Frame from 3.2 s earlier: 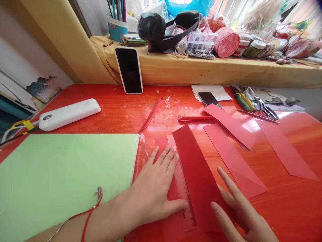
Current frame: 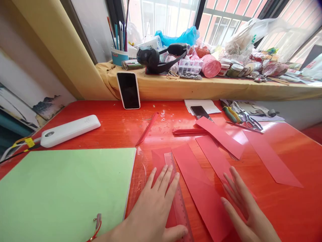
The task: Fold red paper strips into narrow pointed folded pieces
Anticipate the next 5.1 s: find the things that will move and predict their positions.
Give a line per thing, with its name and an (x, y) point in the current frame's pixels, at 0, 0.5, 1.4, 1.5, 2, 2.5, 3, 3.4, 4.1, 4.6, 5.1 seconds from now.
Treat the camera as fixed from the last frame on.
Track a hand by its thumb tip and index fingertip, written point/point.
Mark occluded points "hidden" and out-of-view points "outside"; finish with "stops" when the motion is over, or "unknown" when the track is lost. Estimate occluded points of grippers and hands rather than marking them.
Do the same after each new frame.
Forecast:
wide red paper strip: (200, 190) (200, 190) (212, 203) (214, 205) (227, 218) (167, 150) (174, 148) (174, 146) (178, 144) stops
clear plastic ruler: (179, 200) (177, 189) (170, 176) (170, 176) (172, 185) stops
narrow folded red paper piece: (190, 131) (190, 131) (190, 131) (190, 131) (190, 131) (190, 131) (188, 130) (183, 132) (179, 126) (169, 148) (156, 147)
narrow folded red paper piece: (190, 134) (190, 134) (190, 134) (190, 134) (190, 134) (190, 134) (188, 133) (183, 135) (181, 129) (178, 159) (181, 143)
flat red paper strip: (220, 137) (220, 137) (220, 137) (220, 137) (220, 137) (220, 137) (223, 132) (224, 137) (234, 130) stops
left hand: (184, 230)/(180, 176) (186, 230)/(184, 183) (168, 185)/(173, 156) (170, 188)/(176, 155) (181, 201)/(193, 193) (143, 156)/(157, 148) (168, 159)/(168, 144) (170, 162)/(175, 154) (169, 137)/(170, 137) unknown
right hand: (227, 195)/(234, 168) (221, 192)/(212, 174) unknown

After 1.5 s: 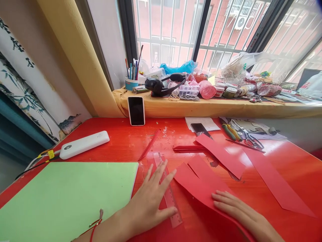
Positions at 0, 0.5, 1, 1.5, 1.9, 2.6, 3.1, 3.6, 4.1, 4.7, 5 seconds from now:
wide red paper strip: (206, 220) (212, 229) (166, 165) (172, 164) (173, 164) (170, 166) stops
narrow folded red paper piece: (190, 147) (190, 147) (190, 147) (188, 147) (184, 149) (177, 144) (168, 164) (157, 162) (158, 166) (159, 164) (162, 169)
narrow folded red paper piece: (190, 150) (190, 150) (190, 150) (189, 150) (184, 151) (179, 147) (176, 175) (179, 160) (181, 158) (178, 159) (178, 160)
flat red paper strip: (221, 155) (221, 155) (221, 155) (223, 150) (224, 155) (230, 148) stops
left hand: (170, 207)/(176, 172) (178, 219)/(191, 212) (146, 171)/(159, 164) (168, 176)/(169, 161) (170, 179)/(175, 171) (169, 154)/(170, 153) unknown

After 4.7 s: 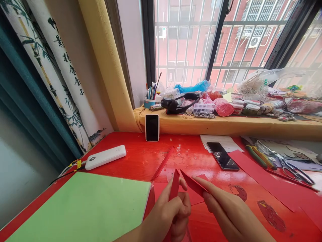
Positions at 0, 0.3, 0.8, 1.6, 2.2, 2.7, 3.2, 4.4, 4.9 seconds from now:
narrow folded red paper piece: (174, 190) (178, 196) (178, 196) (177, 191) (178, 195) (178, 197) (179, 196) (186, 203) (193, 208)
narrow folded red paper piece: (195, 186) (195, 187) (192, 192) (192, 189) (192, 190) (191, 190) (189, 191) (206, 220) (210, 225)
left hand: (183, 211)/(186, 194) (182, 214)/(186, 204) (184, 209)/(188, 201) (185, 206)/(184, 187) (186, 203)/(182, 183) (188, 203)/(186, 184) (185, 200)/(176, 176) (189, 208)/(191, 176) (189, 209)/(197, 178)
right hand: (206, 194)/(192, 179) (208, 193)/(196, 184) (210, 204)/(195, 187) (221, 204)/(198, 183) (221, 213)/(197, 186) unknown

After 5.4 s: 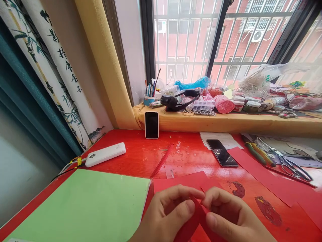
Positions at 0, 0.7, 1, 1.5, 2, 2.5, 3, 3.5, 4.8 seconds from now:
narrow folded red paper piece: (188, 225) (190, 232) (194, 237) (195, 239) (192, 238) (190, 236) (185, 224) (183, 210) (186, 197)
narrow folded red paper piece: (209, 227) (211, 230) (213, 237) outside (219, 241) (219, 240) (214, 230) (216, 227) (201, 219)
left hand: (196, 201)/(202, 199) (214, 222)/(195, 217) (217, 229)/(197, 220) (220, 231)/(201, 223) (213, 219)/(197, 216) (214, 223)/(196, 218) (201, 202)/(202, 205) (205, 213)/(208, 198) (177, 202)/(193, 185)
right hand: (204, 218)/(199, 214) (207, 227)/(211, 224) (210, 238)/(210, 232) (211, 231)/(211, 228) (209, 238)/(208, 227) (202, 224)/(204, 223) (200, 204)/(200, 212) (200, 199)/(204, 208) (200, 192)/(202, 204)

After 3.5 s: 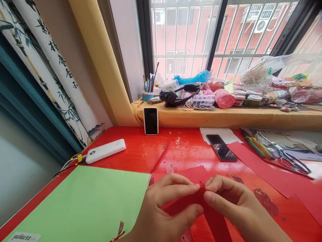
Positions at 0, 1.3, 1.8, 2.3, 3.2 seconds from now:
narrow folded red paper piece: (182, 203) (185, 191) (178, 186) (170, 186) (173, 188)
narrow folded red paper piece: (215, 218) (200, 211) (190, 203) (181, 198) (176, 202)
narrow folded red paper piece: (161, 156) (161, 156) (161, 156) (162, 158) (213, 132)
left hand: (204, 206)/(207, 192) (177, 196)/(192, 179) (177, 185)/(191, 180) (176, 181)/(188, 180) (182, 184)/(189, 186)
right hand: (199, 192)/(203, 201) (199, 186)/(201, 197) (175, 145)/(177, 144) (167, 138)/(170, 136) (205, 148)/(201, 152)

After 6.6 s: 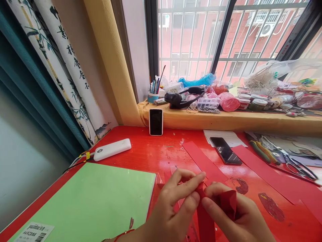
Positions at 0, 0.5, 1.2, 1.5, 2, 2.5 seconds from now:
narrow folded red paper piece: (197, 190) (190, 191) (193, 196) (192, 190) (192, 187) (197, 187)
narrow folded red paper piece: (205, 220) (218, 223) (217, 225) (220, 221) (215, 220) (204, 219)
narrow folded red paper piece: (228, 204) (233, 200) (238, 205) (241, 208) (237, 196) (228, 199)
left hand: (196, 191)/(209, 174) (202, 186)/(203, 176) (205, 187)/(198, 176) (203, 183)/(196, 178) (198, 200)/(208, 184) (197, 189)/(200, 174)
right hand: (199, 194)/(207, 212) (200, 194)/(204, 205) (201, 196)/(208, 213) (205, 194)/(208, 206) (206, 186)/(208, 196) (199, 191)/(202, 202)

